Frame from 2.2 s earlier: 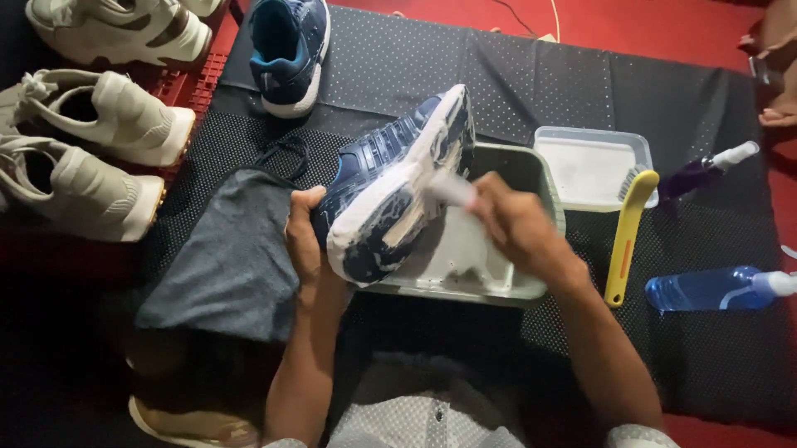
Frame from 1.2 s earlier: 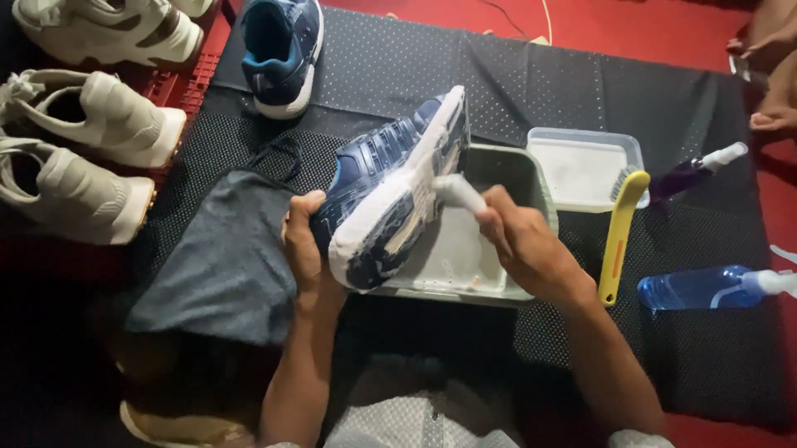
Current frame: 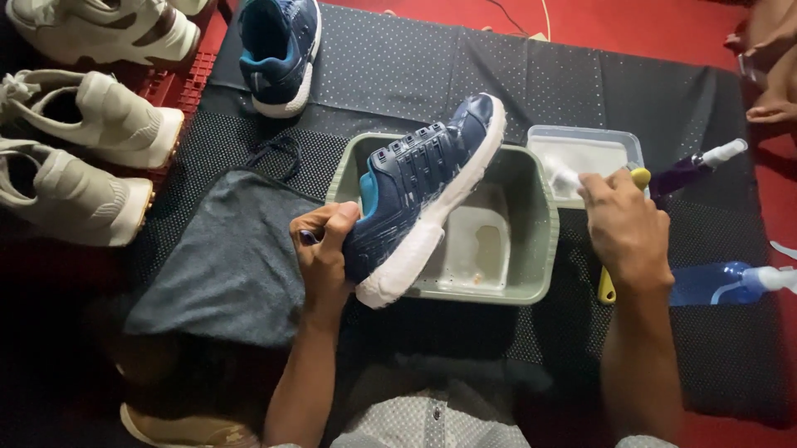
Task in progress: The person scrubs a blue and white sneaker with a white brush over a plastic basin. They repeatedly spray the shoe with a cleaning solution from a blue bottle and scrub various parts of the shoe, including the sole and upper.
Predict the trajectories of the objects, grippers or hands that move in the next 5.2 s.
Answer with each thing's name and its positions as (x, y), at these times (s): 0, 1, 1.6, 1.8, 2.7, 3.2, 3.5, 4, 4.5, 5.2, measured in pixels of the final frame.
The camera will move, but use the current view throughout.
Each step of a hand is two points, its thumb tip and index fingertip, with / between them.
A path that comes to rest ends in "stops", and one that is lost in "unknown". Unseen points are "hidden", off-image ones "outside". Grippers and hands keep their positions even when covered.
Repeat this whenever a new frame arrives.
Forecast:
white scrubbing brush: (577, 183) (575, 183) (596, 167) (581, 174) (595, 166) (587, 197) (585, 192) (510, 198) (511, 205) (486, 240)
left hand: (349, 210)/(358, 235) (348, 217)/(359, 240) (348, 214)/(362, 233) (346, 214)/(362, 233) (344, 213)/(356, 236) (345, 202)/(351, 242) stops
right hand: (585, 188)/(588, 179) (585, 192)/(587, 183) (608, 191)/(613, 170) (589, 189)/(595, 182) (608, 189)/(613, 168) (584, 225)/(595, 195) (580, 220)/(596, 183) (512, 211)/(521, 205) (508, 219)/(517, 215) (490, 252)/(491, 242)

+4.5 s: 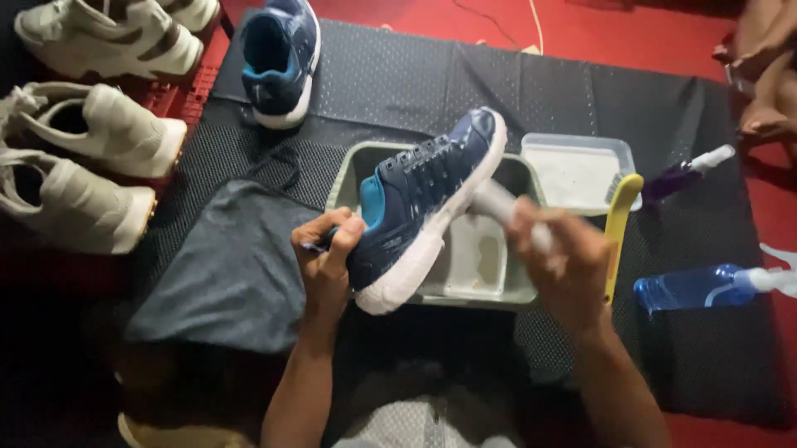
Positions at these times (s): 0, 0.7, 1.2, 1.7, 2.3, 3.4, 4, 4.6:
white scrubbing brush: (508, 212) (484, 246) (469, 248) (482, 249) (466, 244) (482, 226) (481, 238) (478, 233)
right hand: (506, 225)/(514, 221) (488, 257)/(490, 247) (467, 254)/(468, 246) (485, 262)/(487, 252) (474, 271)/(478, 250) (489, 236)/(487, 230) (491, 250)/(491, 241) (482, 251)/(485, 242)

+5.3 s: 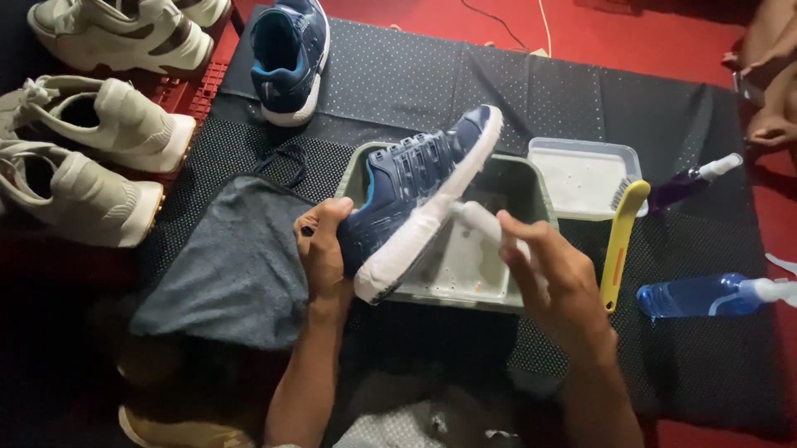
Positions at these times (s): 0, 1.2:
navy blue sneaker with white sole: (417, 199) (443, 223)
white scrubbing brush: (492, 228) (514, 227)
left hand: (347, 202)/(348, 226) (385, 224)/(364, 254)
right hand: (503, 250)/(501, 231) (526, 237)/(529, 236)

